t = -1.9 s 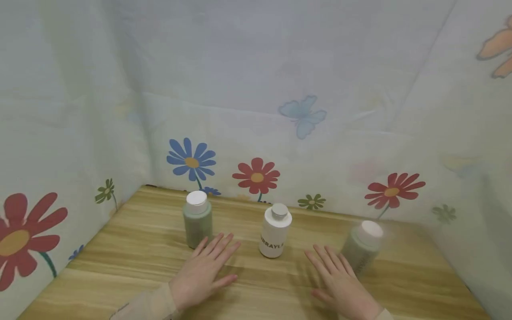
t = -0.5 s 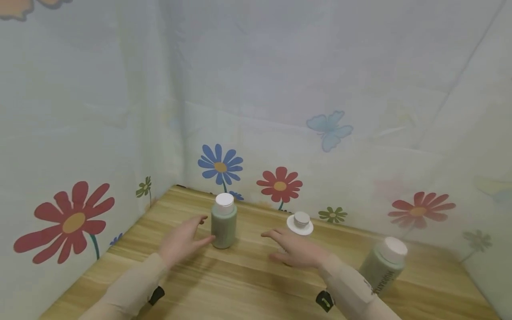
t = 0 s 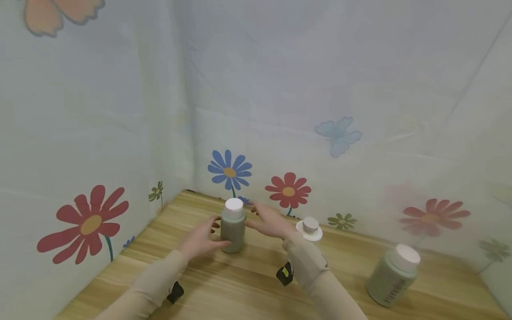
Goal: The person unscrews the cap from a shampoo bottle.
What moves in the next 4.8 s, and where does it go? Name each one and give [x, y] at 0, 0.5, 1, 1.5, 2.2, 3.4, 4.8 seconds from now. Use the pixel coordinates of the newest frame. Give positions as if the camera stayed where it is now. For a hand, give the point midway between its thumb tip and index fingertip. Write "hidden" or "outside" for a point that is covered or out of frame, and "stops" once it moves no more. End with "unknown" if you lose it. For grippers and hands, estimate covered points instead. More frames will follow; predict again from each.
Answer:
green shampoo bottle: [233, 230] [233, 230] [232, 235] [220, 262] [206, 289] stops
white bottle cap: [234, 206] [234, 207] [234, 211] [229, 241] [224, 271] [222, 274] [225, 269]
left hand: [223, 227] [228, 230] [230, 231] [219, 265] [206, 292] stops
right hand: [242, 211] [228, 205] [225, 209] [219, 241] [214, 270] [214, 269] [212, 260]

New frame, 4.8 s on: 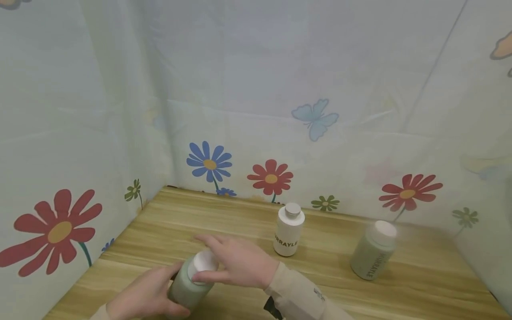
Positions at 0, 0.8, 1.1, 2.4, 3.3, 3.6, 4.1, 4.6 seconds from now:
white bottle cap: [204, 264] [200, 270] [202, 268] [201, 275] [206, 272] [204, 272] [207, 268] [204, 275]
right hand: [191, 256] [188, 265] [192, 264] [194, 274] [199, 269] [194, 268] [198, 267] [198, 279]

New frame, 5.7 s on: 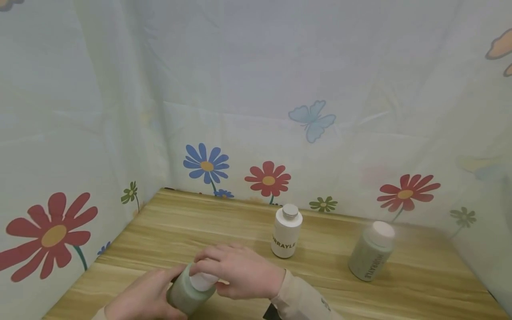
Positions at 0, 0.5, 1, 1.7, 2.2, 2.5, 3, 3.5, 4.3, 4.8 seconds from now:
white bottle cap: [203, 277] [207, 268] [203, 274] [203, 270] [201, 276] [200, 275] [201, 273] [209, 269] [226, 277] [221, 304]
right hand: [200, 276] [197, 264] [198, 270] [193, 266] [199, 275] [190, 272] [196, 270] [207, 265] [220, 274] [215, 300]

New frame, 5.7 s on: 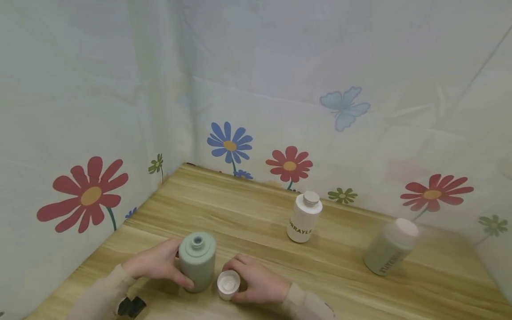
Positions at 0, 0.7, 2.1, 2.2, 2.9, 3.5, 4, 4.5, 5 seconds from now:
white shampoo bottle: [304, 220] [304, 220] [304, 220] [304, 220] [304, 222] [304, 221] [308, 224] [297, 273] [287, 283]
silver bottle cap: [311, 198] [311, 198] [311, 198] [311, 198] [311, 197] [311, 198] [317, 200] [315, 249] [309, 268]
left hand: [197, 263] [193, 258] [297, 200] [297, 202] [298, 211] [301, 213] [305, 218] [295, 264] [284, 280]
right hand: [223, 282] [227, 283] [319, 208] [318, 204] [303, 197] [302, 195] [307, 199] [301, 242] [297, 266]

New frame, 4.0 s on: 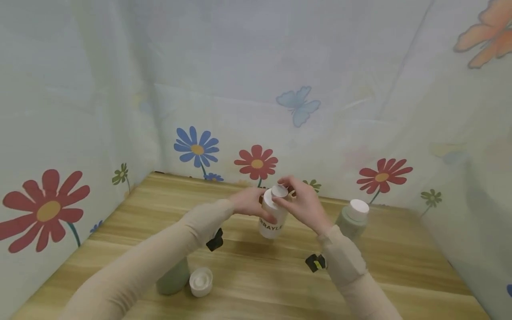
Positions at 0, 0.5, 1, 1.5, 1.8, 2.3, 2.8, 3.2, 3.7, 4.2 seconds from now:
white shampoo bottle: [273, 215] [263, 259] [254, 271] [261, 268] [264, 266] [265, 268] [269, 270] stops
silver bottle cap: [279, 191] [276, 234] [273, 253] [279, 252] [282, 253] [284, 255] [287, 261] [288, 259] stops
left hand: [271, 210] [262, 252] [253, 269] [263, 264] [262, 265] [263, 269] [264, 271] stops
right hand: [269, 191] [264, 230] [262, 253] [269, 250] [271, 250] [274, 254] [277, 261] [276, 258] [278, 261] [280, 255]

